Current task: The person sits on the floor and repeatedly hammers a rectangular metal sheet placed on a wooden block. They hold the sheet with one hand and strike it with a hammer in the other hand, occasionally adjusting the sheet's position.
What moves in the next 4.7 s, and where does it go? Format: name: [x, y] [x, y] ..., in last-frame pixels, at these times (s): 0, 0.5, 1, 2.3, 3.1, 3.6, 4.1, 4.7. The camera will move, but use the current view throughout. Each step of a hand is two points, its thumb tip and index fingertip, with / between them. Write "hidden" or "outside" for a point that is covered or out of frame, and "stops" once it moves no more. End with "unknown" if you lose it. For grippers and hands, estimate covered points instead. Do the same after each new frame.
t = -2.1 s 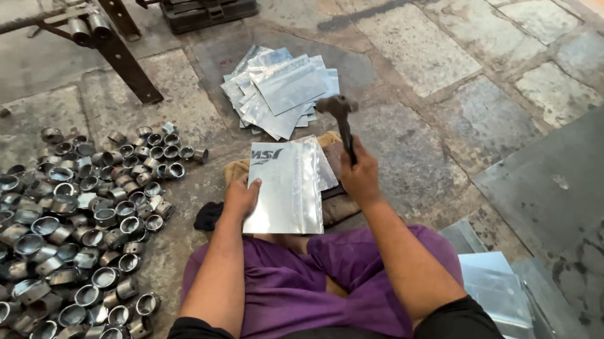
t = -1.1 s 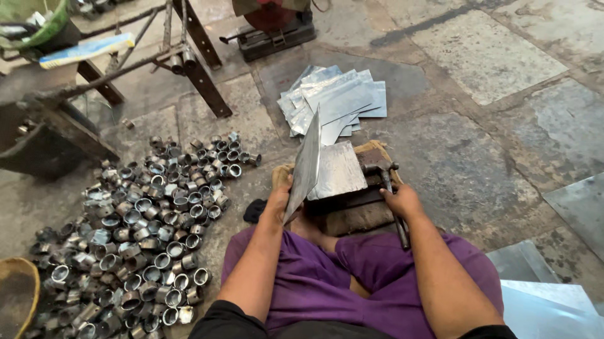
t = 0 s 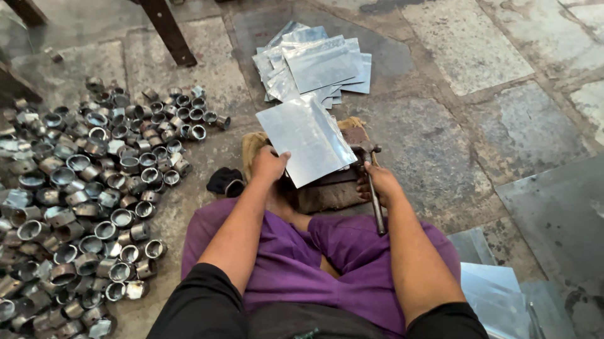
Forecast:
rectangular metal sheet with logo on one side: [306, 140] [286, 132] [287, 126] [288, 131] [290, 125] [294, 129] stops
hammer: [370, 177] [374, 176] [419, 156] [358, 167] [373, 137] [345, 168] [395, 172] [401, 175]
left hand: [286, 152]/[276, 153] [275, 140]/[262, 137] [275, 134]/[261, 130] [275, 138]/[263, 134] [276, 136]/[264, 130] [278, 137]/[262, 121] stops
right hand: [367, 163]/[362, 171] [365, 174]/[366, 174] [386, 159]/[403, 140] [356, 175]/[361, 169] [370, 155]/[374, 153] [352, 180]/[360, 166] [379, 181]/[382, 164] [381, 180]/[384, 174]

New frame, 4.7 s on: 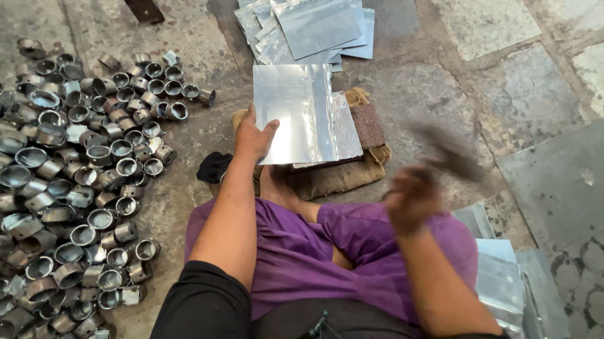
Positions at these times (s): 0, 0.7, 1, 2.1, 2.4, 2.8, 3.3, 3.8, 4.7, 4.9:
rectangular metal sheet with logo on one side: [295, 114] [296, 116] [294, 117] [296, 120] [299, 119] [297, 133] [297, 129] [299, 133] [299, 137] [300, 138]
hammer: [428, 170] [372, 156] [501, 149] [420, 118] [442, 170] [498, 134] [380, 135] [366, 155] [519, 140] [436, 168]
left hand: [277, 124]/[258, 105] [277, 125]/[258, 106] [275, 125]/[257, 106] [276, 129]/[258, 108] [280, 126]/[259, 107] [268, 133]/[257, 130] [276, 124]/[261, 113] [279, 122]/[266, 113] [277, 124]/[264, 111] [279, 123]/[264, 102]
right hand: [406, 176]/[407, 168] [380, 169]/[382, 162] [463, 176]/[474, 144] [415, 146]/[423, 128] [419, 167]/[432, 158] [475, 161]/[481, 139] [382, 162]/[388, 146] [364, 170]/[374, 156] [480, 168]/[486, 145] [418, 174]/[425, 158]

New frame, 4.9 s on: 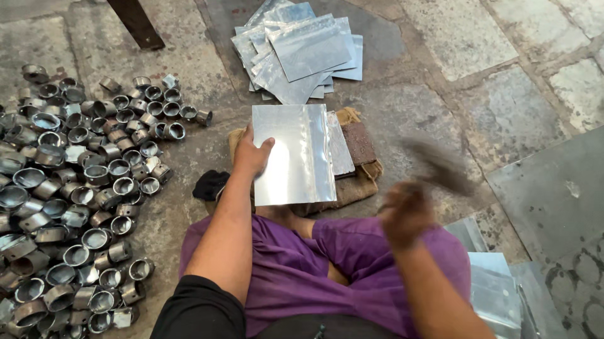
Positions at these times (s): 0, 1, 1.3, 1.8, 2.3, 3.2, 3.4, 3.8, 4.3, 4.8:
hammer: [424, 180] [472, 139] [373, 169] [518, 205] [552, 145] [409, 166] [368, 136] [396, 165] [528, 180] [523, 121]
right hand: [407, 186]/[413, 171] [451, 168]/[451, 152] [369, 187]/[373, 174] [465, 201]/[495, 183] [501, 163]/[528, 133] [387, 172]/[400, 156] [369, 156]/[379, 139] [381, 171]/[390, 158] [478, 179]/[482, 157] [491, 143]/[486, 128]

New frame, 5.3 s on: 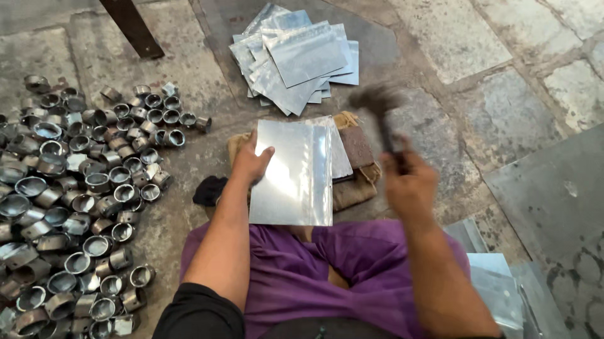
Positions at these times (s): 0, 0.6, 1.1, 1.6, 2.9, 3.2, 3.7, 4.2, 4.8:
rectangular metal sheet with logo on one side: [292, 172] [292, 178] [292, 179] [293, 182] [292, 184] [292, 184] [291, 182] [292, 185] [290, 189]
hammer: [387, 134] [419, 125] [359, 163] [375, 170] [355, 169] [499, 130] [411, 123] [374, 149] [359, 146]
right hand: [386, 157]/[401, 137] [412, 154]/[420, 140] [362, 179]/[368, 168] [380, 180]/[390, 165] [362, 179]/[372, 163] [449, 163]/[461, 139] [404, 156]/[413, 137] [372, 162]/[380, 147] [362, 165]/[367, 146]

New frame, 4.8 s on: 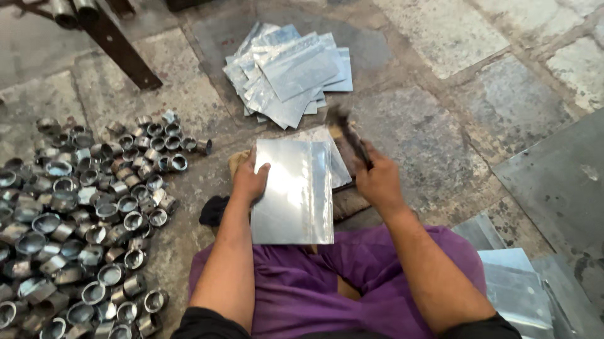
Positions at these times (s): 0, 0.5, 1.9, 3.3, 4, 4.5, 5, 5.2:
rectangular metal sheet with logo on one side: [293, 191] [295, 184] [279, 169] [269, 164] [290, 178] stops
hammer: [354, 142] [382, 121] [372, 165] [354, 183] [404, 134] [352, 146] [331, 162] [357, 135]
left hand: [268, 163]/[254, 144] [268, 158]/[258, 144] [242, 152]/[238, 153] [235, 153]/[228, 151] [262, 157]/[258, 150] [263, 156]/[259, 150] [262, 154]/[257, 149] [260, 152]/[256, 148]
right hand: [358, 161]/[362, 142] [376, 148]/[385, 131] [362, 184]/[367, 171] [359, 202]/[365, 188] [382, 150]/[387, 137] [350, 160]/[353, 147] [342, 169]/[344, 153] [358, 164]/[361, 150]

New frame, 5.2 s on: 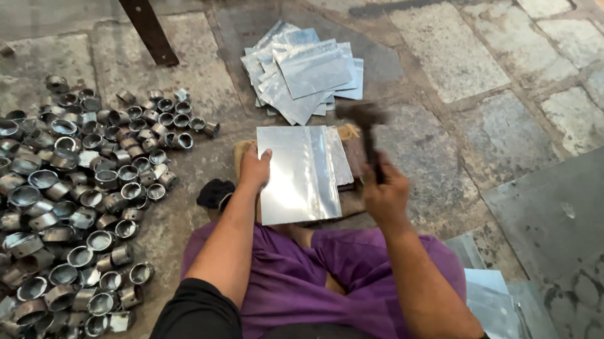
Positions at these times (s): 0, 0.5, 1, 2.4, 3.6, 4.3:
rectangular metal sheet with logo on one side: [297, 175] [299, 173] [295, 172] [302, 154] [296, 147] [298, 153]
hammer: [369, 143] [383, 155] [371, 177] [380, 190] [356, 195] [396, 175]
left hand: [270, 149]/[267, 145] [269, 149]/[264, 146] [263, 149]/[260, 150] [262, 160]/[259, 150] [279, 158]/[267, 157] [281, 163]/[269, 163]
right hand: [367, 171]/[371, 158] [373, 180]/[379, 166] [364, 198]/[369, 182] [375, 191]/[372, 190] [366, 206]/[369, 191] [386, 202]/[393, 187]

